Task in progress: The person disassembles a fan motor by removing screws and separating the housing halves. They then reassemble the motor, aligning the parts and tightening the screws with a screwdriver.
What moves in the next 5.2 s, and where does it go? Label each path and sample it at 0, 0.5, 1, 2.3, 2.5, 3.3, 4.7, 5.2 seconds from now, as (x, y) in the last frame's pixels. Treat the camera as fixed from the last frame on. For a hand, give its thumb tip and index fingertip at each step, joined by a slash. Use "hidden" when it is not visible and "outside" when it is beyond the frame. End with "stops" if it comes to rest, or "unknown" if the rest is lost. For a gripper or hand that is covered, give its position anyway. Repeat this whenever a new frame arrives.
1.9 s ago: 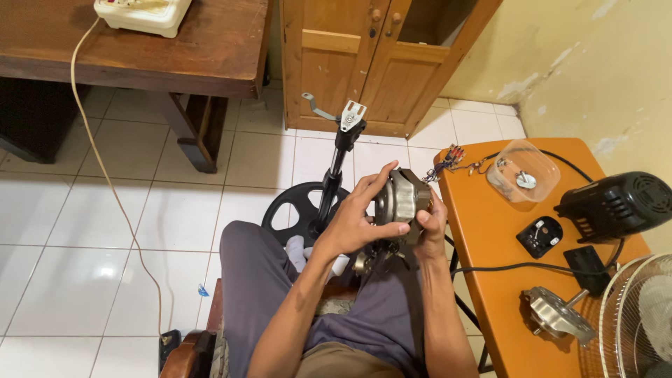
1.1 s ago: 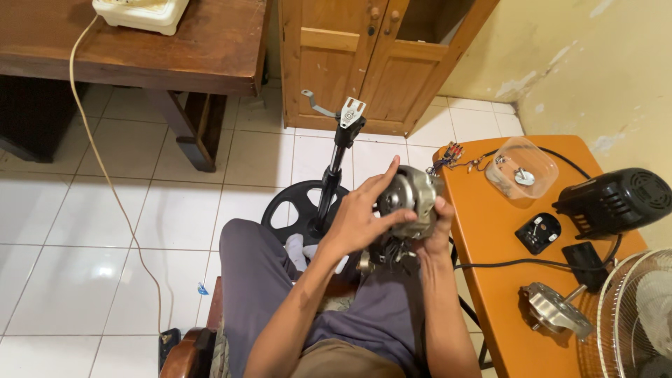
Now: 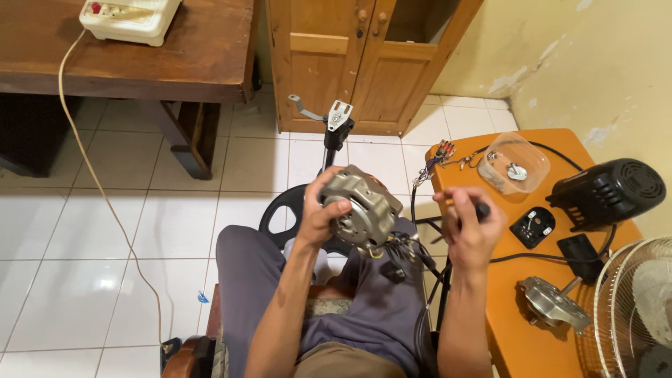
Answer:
metal fan motor housing with wires: (361, 207) (350, 196) (349, 199) (394, 183) (395, 179) (386, 180) (358, 167) (361, 166)
black-handled screwdriver: (467, 218) (416, 236) (423, 239) hidden hidden hidden (432, 221) (416, 234)
left hand: (344, 204)/(353, 176) (358, 209)/(329, 167) (346, 199)/(331, 165) (403, 200)/(382, 155) (400, 194)/(380, 170) (363, 168)/(380, 179) (362, 173)/(354, 160) (348, 169)/(353, 161)
right hand: (462, 190)/(449, 191) (384, 230)/(393, 226) (388, 231)/(394, 227) (428, 201)/(397, 185) (426, 193)/(397, 188) (431, 182)/(414, 201) (400, 219)/(402, 205) (384, 239)/(385, 224)

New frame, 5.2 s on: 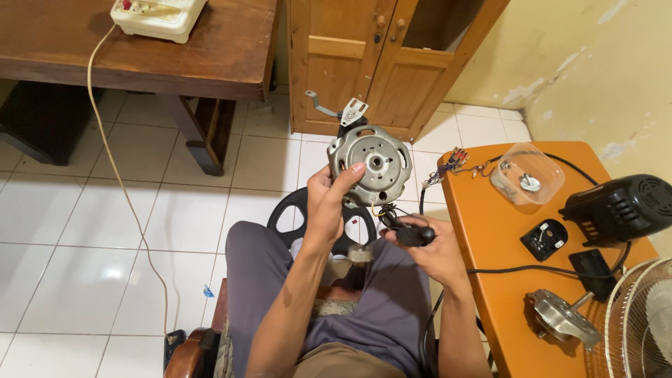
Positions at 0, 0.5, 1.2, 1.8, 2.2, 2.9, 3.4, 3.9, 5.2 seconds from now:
metal fan motor housing with wires: (372, 165) (372, 163) (373, 163) (370, 173) (378, 173) (369, 172) (368, 178) (367, 192) (363, 190)
black-handled screwdriver: (422, 235) (441, 249) (426, 244) (446, 239) (387, 232) (432, 232) (427, 225) (428, 230) (437, 223)
left hand: (358, 168)/(363, 160) (355, 165)/(363, 161) (356, 167)/(366, 162) (375, 182)/(362, 161) (395, 194)/(363, 160) (385, 192)/(353, 160) (381, 200)/(353, 166) (357, 197)/(360, 175) (352, 193)/(355, 174)
right hand: (390, 239)/(392, 225) (407, 264)/(403, 234) (400, 232)/(397, 223) (415, 243)/(410, 216) (360, 247)/(367, 219) (402, 259)/(393, 210) (402, 225)/(388, 216) (405, 234)/(399, 215) (407, 228)/(408, 211)

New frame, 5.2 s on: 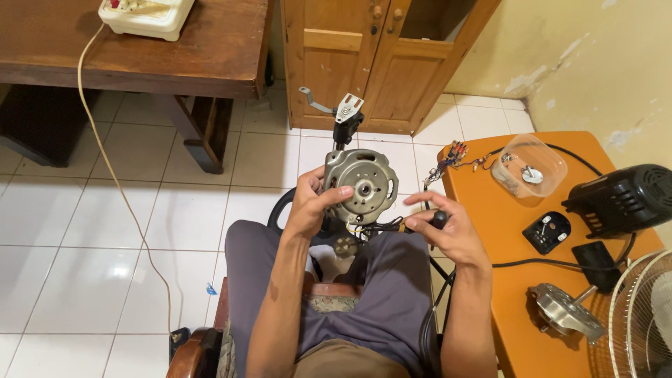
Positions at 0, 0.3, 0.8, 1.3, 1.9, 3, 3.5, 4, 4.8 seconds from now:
metal fan motor housing with wires: (360, 187) (364, 195) (363, 195) (360, 194) (360, 189) (397, 212) (398, 184) (403, 167) (343, 88)
black-handled screwdriver: (438, 219) (437, 220) (434, 222) (430, 217) (431, 222) (432, 204) (441, 179) (450, 162) (394, 126)
left hand: (349, 191)/(353, 171) (352, 199)/(357, 174) (351, 198)/(356, 177) (349, 196)/(354, 177) (354, 189)/(356, 174) (390, 241)/(394, 201) (384, 199)/(389, 162) (396, 186)/(395, 140) (339, 98)/(329, 72)
right hand: (407, 225)/(407, 207) (407, 225)/(418, 205) (403, 226)/(415, 218) (399, 221)/(414, 213) (403, 227)/(403, 216) (395, 240)/(398, 196) (402, 196)/(406, 166) (417, 170)/(416, 157) (367, 125)/(365, 107)

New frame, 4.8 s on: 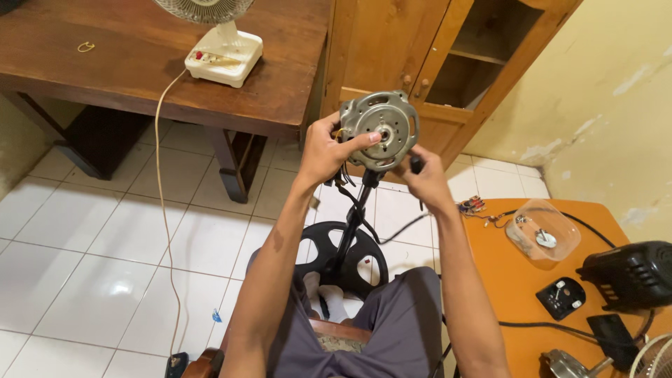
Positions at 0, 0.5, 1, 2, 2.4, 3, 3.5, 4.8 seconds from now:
metal fan motor housing with wires: (379, 130) (389, 135) (390, 127) (397, 130) (396, 131) (401, 139) stops
black-handled screwdriver: (417, 169) (407, 186) (427, 162) (425, 164) (424, 164) (428, 175) (429, 177) (433, 176)
left hand: (375, 137)/(369, 117) (384, 141)/(384, 117) (378, 150)/(388, 106) (387, 154)/(387, 100) (388, 160)/(386, 104) (395, 168)/(396, 112) (396, 167)/(395, 116) (399, 159)/(387, 115)
right hand: (393, 165)/(393, 150) (396, 153)/(395, 161) (393, 160)/(408, 130) (402, 158)/(416, 144) (403, 157)/(416, 143) (408, 166)/(420, 152) (411, 165)/(419, 148) (411, 166)/(415, 150)

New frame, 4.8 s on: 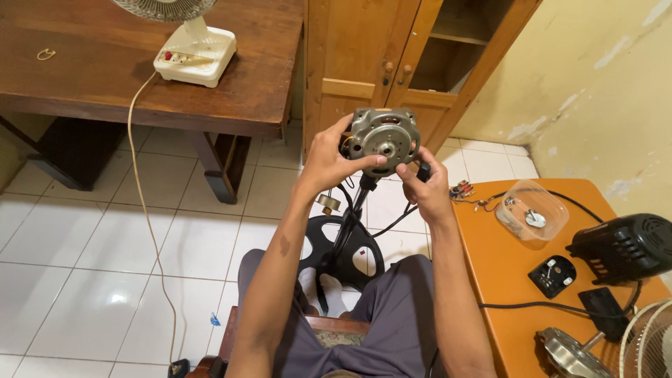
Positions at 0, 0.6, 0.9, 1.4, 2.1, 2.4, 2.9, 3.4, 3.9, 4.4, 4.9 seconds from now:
metal fan motor housing with wires: (383, 141) (468, 176) (477, 195) (490, 185) (488, 200) (486, 198) (481, 196) (479, 196) (488, 200) (449, 183) (388, 137)
black-handled screwdriver: (422, 174) (524, 215) (562, 232) (537, 242) (556, 252) (524, 246) (514, 233) (515, 231) (567, 235) (541, 232) (456, 205)
clear plastic container of screws: (531, 212) (531, 212) (531, 212) (533, 218) (528, 228) stops
left hand: (385, 162)/(369, 115) (475, 195)/(454, 151) (477, 204)/(464, 183) (492, 191)/(473, 179) (488, 205)/(473, 195) (487, 204)/(472, 192) (483, 201)/(468, 190) (481, 202)/(466, 190) (491, 206)/(471, 191) (448, 198)/(428, 160) (391, 154)/(364, 114)
right hand: (399, 166)/(402, 148) (498, 202)/(499, 177) (542, 217)/(544, 208) (528, 243)/(528, 232) (542, 246)/(543, 240) (514, 249)/(513, 243) (508, 235)/(508, 228) (506, 227)/(502, 220) (547, 221)/(539, 219) (519, 215)/(523, 218) (451, 189)/(439, 184)

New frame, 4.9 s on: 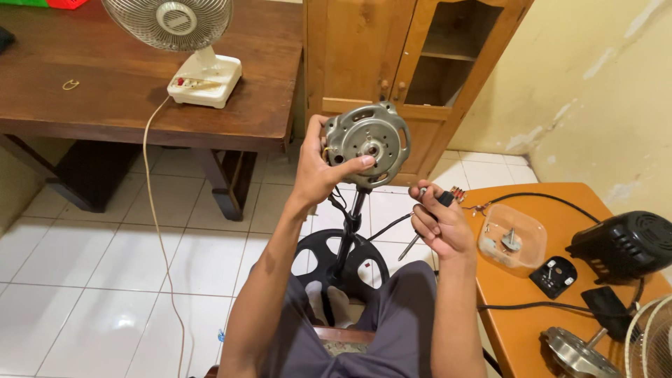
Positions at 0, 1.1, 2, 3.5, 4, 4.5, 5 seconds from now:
metal fan motor housing with wires: (368, 145) (500, 201) (491, 210) (488, 215) (482, 217) (481, 217) (474, 213)
black-handled screwdriver: (439, 206) (534, 250) (507, 252) (509, 276) (511, 277) (508, 269) (497, 251)
clear plastic container of screws: (512, 237) (512, 237) (512, 237) (517, 248) (517, 248) (518, 245) (525, 250)
left hand: (370, 160)/(345, 126) (499, 210)/(484, 186) (492, 216)/(479, 195) (489, 222)/(474, 201) (483, 224)/(468, 203) (482, 224)/(466, 204) (474, 219)/(457, 204)
right hand: (433, 191)/(422, 187) (519, 242)/(523, 240) (506, 255)/(511, 249) (512, 277)/(505, 268) (511, 277)/(501, 255) (511, 270)/(501, 256) (495, 253)/(491, 248)

